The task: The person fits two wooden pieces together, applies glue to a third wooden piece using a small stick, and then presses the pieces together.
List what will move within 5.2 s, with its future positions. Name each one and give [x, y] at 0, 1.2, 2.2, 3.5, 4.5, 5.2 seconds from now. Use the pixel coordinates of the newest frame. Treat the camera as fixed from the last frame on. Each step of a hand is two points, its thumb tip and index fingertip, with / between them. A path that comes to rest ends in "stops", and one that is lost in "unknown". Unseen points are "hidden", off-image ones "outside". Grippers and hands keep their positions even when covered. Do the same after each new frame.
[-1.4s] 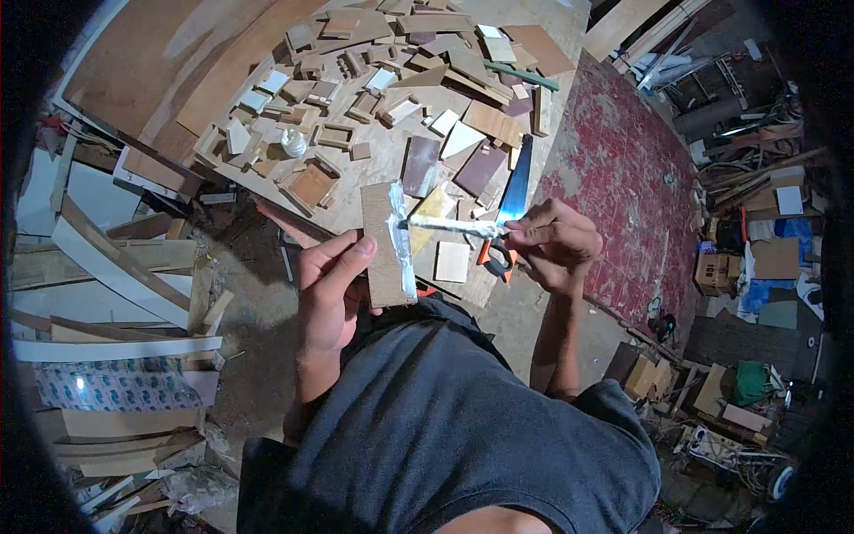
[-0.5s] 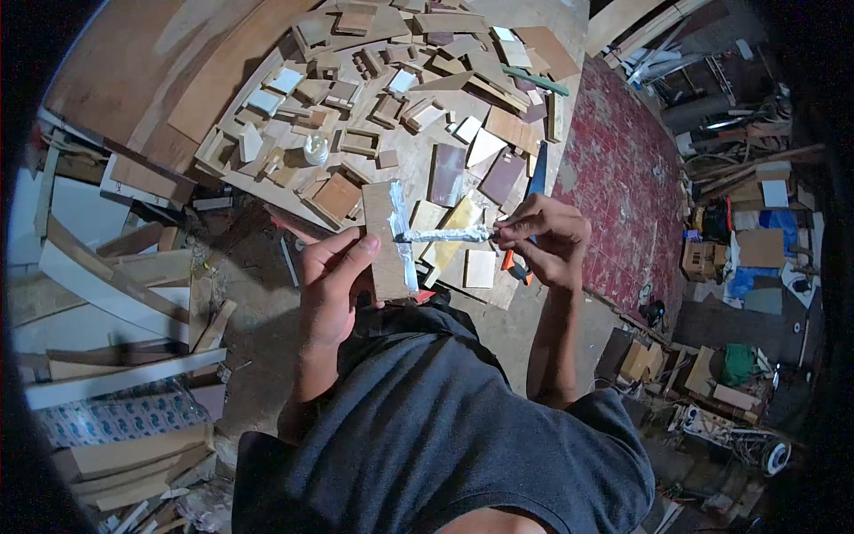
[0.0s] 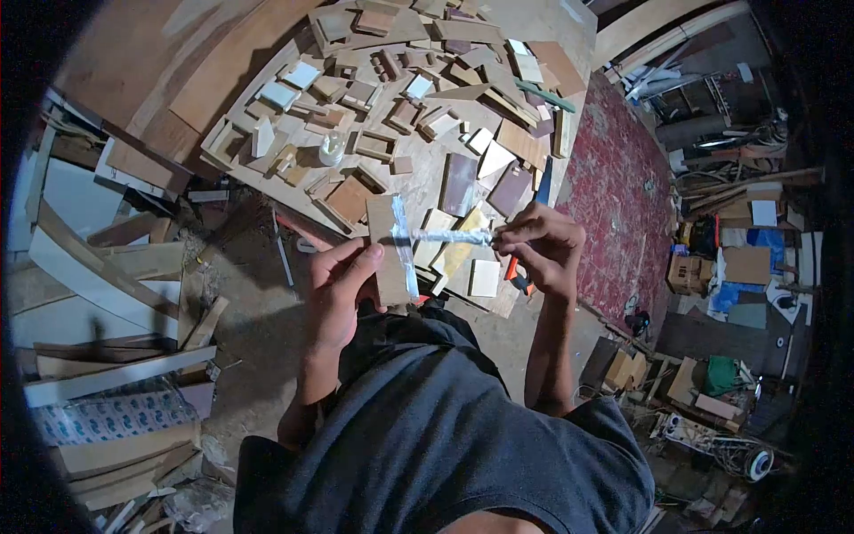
narrow wooden strip: [392, 250] [420, 283] [298, 292] [339, 286] [435, 332] [454, 351]
small glue-coated stick: [456, 236] [498, 293] [329, 139] [403, 201] [492, 262] [500, 323]
left hand: [375, 246]/[388, 255] [404, 285]/[413, 281] [287, 296]/[297, 298] [317, 295]/[321, 297] [421, 340]/[422, 344] [441, 364]/[440, 366]
right hand: [502, 245]/[506, 234] [536, 288]/[539, 280] [336, 136]/[341, 137] [452, 191]/[448, 190] [549, 269]/[554, 260] [552, 308]/[552, 303]

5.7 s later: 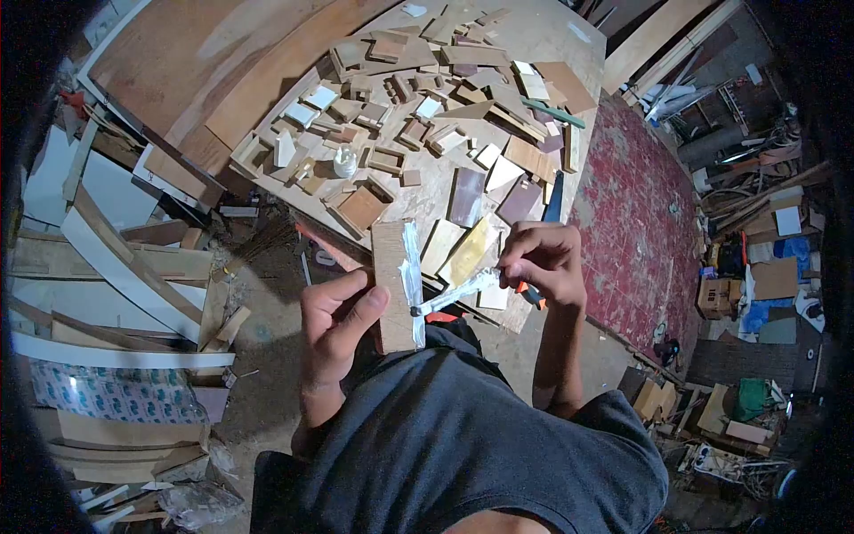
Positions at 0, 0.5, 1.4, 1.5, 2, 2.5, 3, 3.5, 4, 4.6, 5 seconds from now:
narrow wooden strip: [398, 286] [404, 277] [398, 255] [397, 257] [402, 278] [406, 292] [401, 294] [399, 298] [408, 303] [429, 295] [415, 283]
small glue-coated stick: [459, 292] [471, 285] [460, 264] [458, 262] [457, 228] [454, 225] [461, 279] [465, 277] [467, 280] [490, 232] [473, 228]
left hand: [381, 290]/[386, 309] [386, 279]/[391, 295] [376, 251]/[388, 272] [375, 255]/[388, 275] [383, 279]/[394, 292] [389, 293]/[403, 305] [384, 295]/[399, 306] [384, 300]/[392, 316] [390, 306]/[403, 317] [411, 292]/[420, 311] [398, 282]/[404, 302]
right hand: [507, 265]/[508, 262] [522, 264]/[521, 259] [511, 253]/[510, 246] [508, 248]/[508, 243] [514, 222]/[515, 216] [509, 224]/[508, 220] [513, 263]/[515, 261] [510, 267]/[511, 263] [516, 271]/[517, 263] [538, 247]/[547, 237] [525, 243]/[535, 237]

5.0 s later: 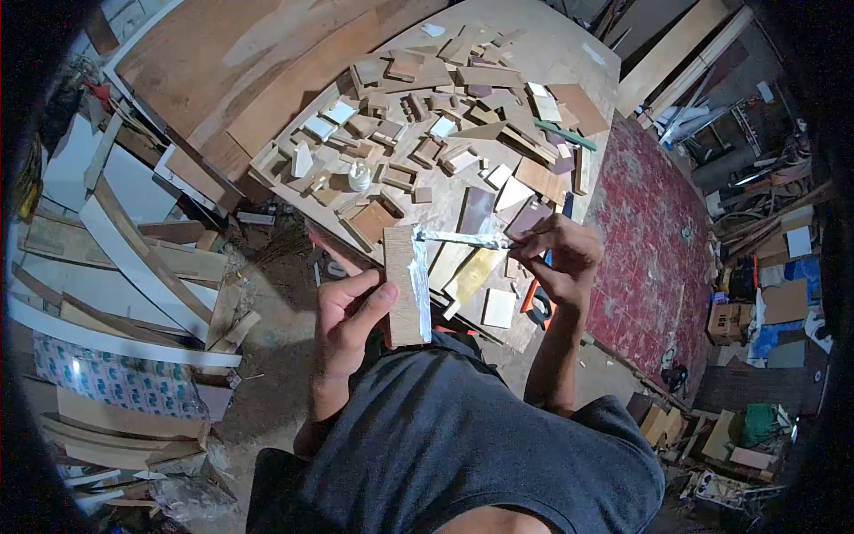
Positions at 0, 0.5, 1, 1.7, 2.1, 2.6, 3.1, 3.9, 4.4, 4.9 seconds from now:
narrow wooden strip: [407, 286] [401, 283] [402, 290] [403, 299] [407, 311] [401, 309] [397, 296] [400, 281] stops
small glue-coated stick: [466, 239] [470, 229] [464, 247] [458, 256] [459, 280] [458, 274] [461, 286] [464, 283] [455, 311] [458, 316]
right hand: [515, 255]/[524, 248] [515, 247]/[527, 246] [514, 258]/[523, 257] [513, 265]/[523, 266] [516, 282]/[528, 288] [510, 278]/[523, 283] [512, 286]/[523, 289] [513, 285]/[524, 284] [510, 304]/[518, 302] [514, 310]/[523, 307]

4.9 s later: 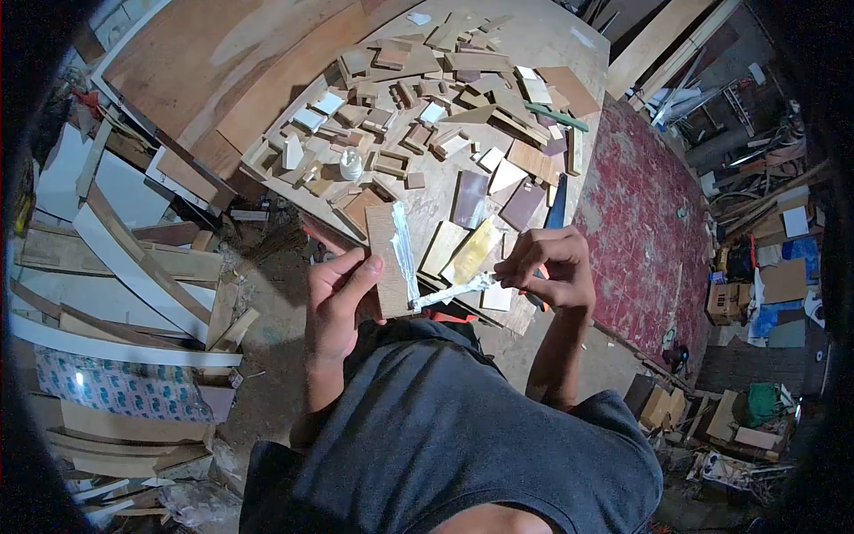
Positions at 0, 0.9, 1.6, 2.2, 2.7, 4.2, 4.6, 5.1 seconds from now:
narrow wooden strip: [392, 259] [362, 247] [388, 304] [376, 313] [374, 316] [384, 260] [385, 250] [344, 243]
small glue-coated stick: [455, 291] [443, 281] [455, 246] [450, 248] [455, 250] [458, 235] [454, 234] [437, 220]
left hand: [375, 258]/[388, 274] [354, 255]/[353, 277] [374, 313]/[372, 319] [360, 310]/[376, 310] [358, 309]/[370, 322] [369, 254]/[372, 275] [374, 245]/[371, 269] [334, 241]/[343, 252]
right hand: [512, 282]/[521, 279] [490, 270]/[505, 269] [510, 264]/[529, 270] [507, 265]/[525, 277] [509, 275]/[528, 289] [514, 238]/[526, 238] [507, 223]/[521, 225] [469, 206]/[478, 208]

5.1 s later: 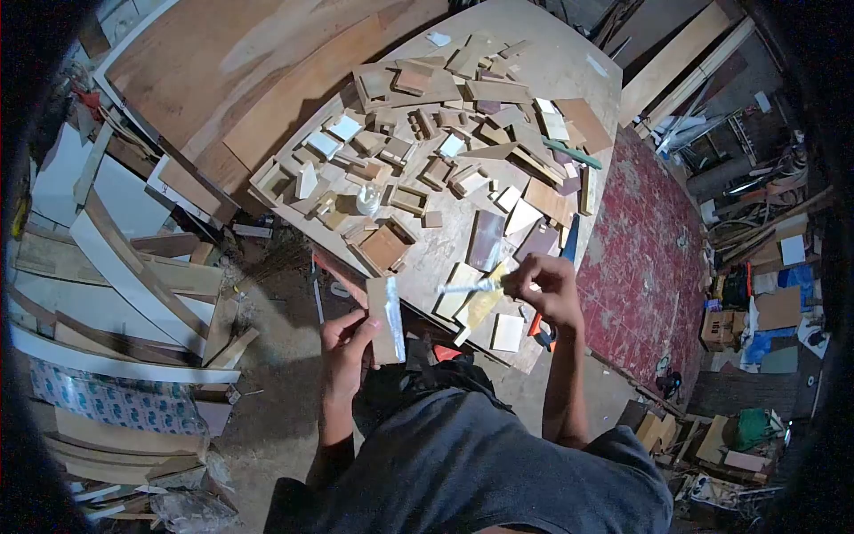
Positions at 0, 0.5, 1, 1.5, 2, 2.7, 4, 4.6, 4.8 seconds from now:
narrow wooden strip: [386, 320] [325, 350] [326, 357] [407, 341] [492, 358] [579, 358] [597, 357] stops
small glue-coated stick: [471, 287] [379, 189] [374, 198] stops
pale rectangular plywood panel: [507, 332] [507, 332] [507, 332] [507, 332] [514, 326] [637, 365] [652, 368] [629, 367] [632, 368]
left hand: [376, 319]/[384, 328] [314, 350]/[321, 350] [312, 358]/[314, 361] [393, 340]/[395, 338] [487, 361]/[489, 363] [580, 360]/[574, 361] [600, 360]/[592, 358] stops
right hand: [511, 285]/[521, 290] [393, 186]/[396, 185] [384, 196]/[387, 175] [502, 333]/[530, 329] [512, 343]/[538, 328] [642, 400]/[674, 331] [692, 374]/[666, 314] [675, 339]/[631, 323] [675, 340]/[635, 326]

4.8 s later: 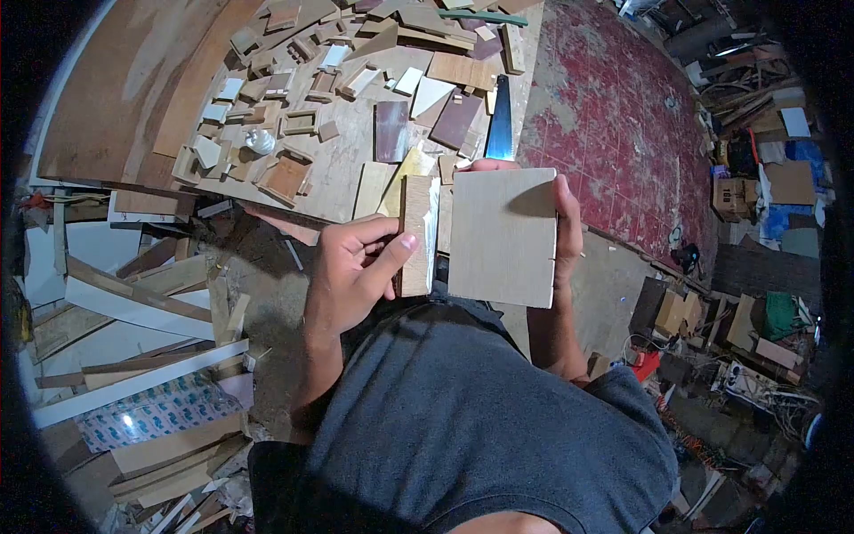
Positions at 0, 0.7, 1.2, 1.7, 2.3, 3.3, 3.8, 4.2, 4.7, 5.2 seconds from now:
narrow wooden strip: [419, 235] [430, 227] [381, 221] [370, 226] [406, 223] [414, 221] [413, 222] [412, 222] [410, 224] [409, 230]
pale rectangular plywood panel: [503, 236] [504, 229] [487, 271] [487, 272] [504, 234] hidden hidden [476, 226] [481, 227] [474, 231]
left hand: [412, 238]/[418, 238] [424, 226]/[430, 229] [367, 219]/[380, 230] [357, 223]/[371, 234] [393, 220]/[404, 230] [408, 221]/[416, 225] [410, 223]/[418, 223] [409, 224]/[416, 226] [407, 226]/[416, 226] [406, 232]/[416, 230]
right hand: [564, 175]/[483, 166] [566, 166]/[488, 158] [500, 211]/[460, 223] [559, 283]/[475, 206] [518, 326]/[532, 166] unknown

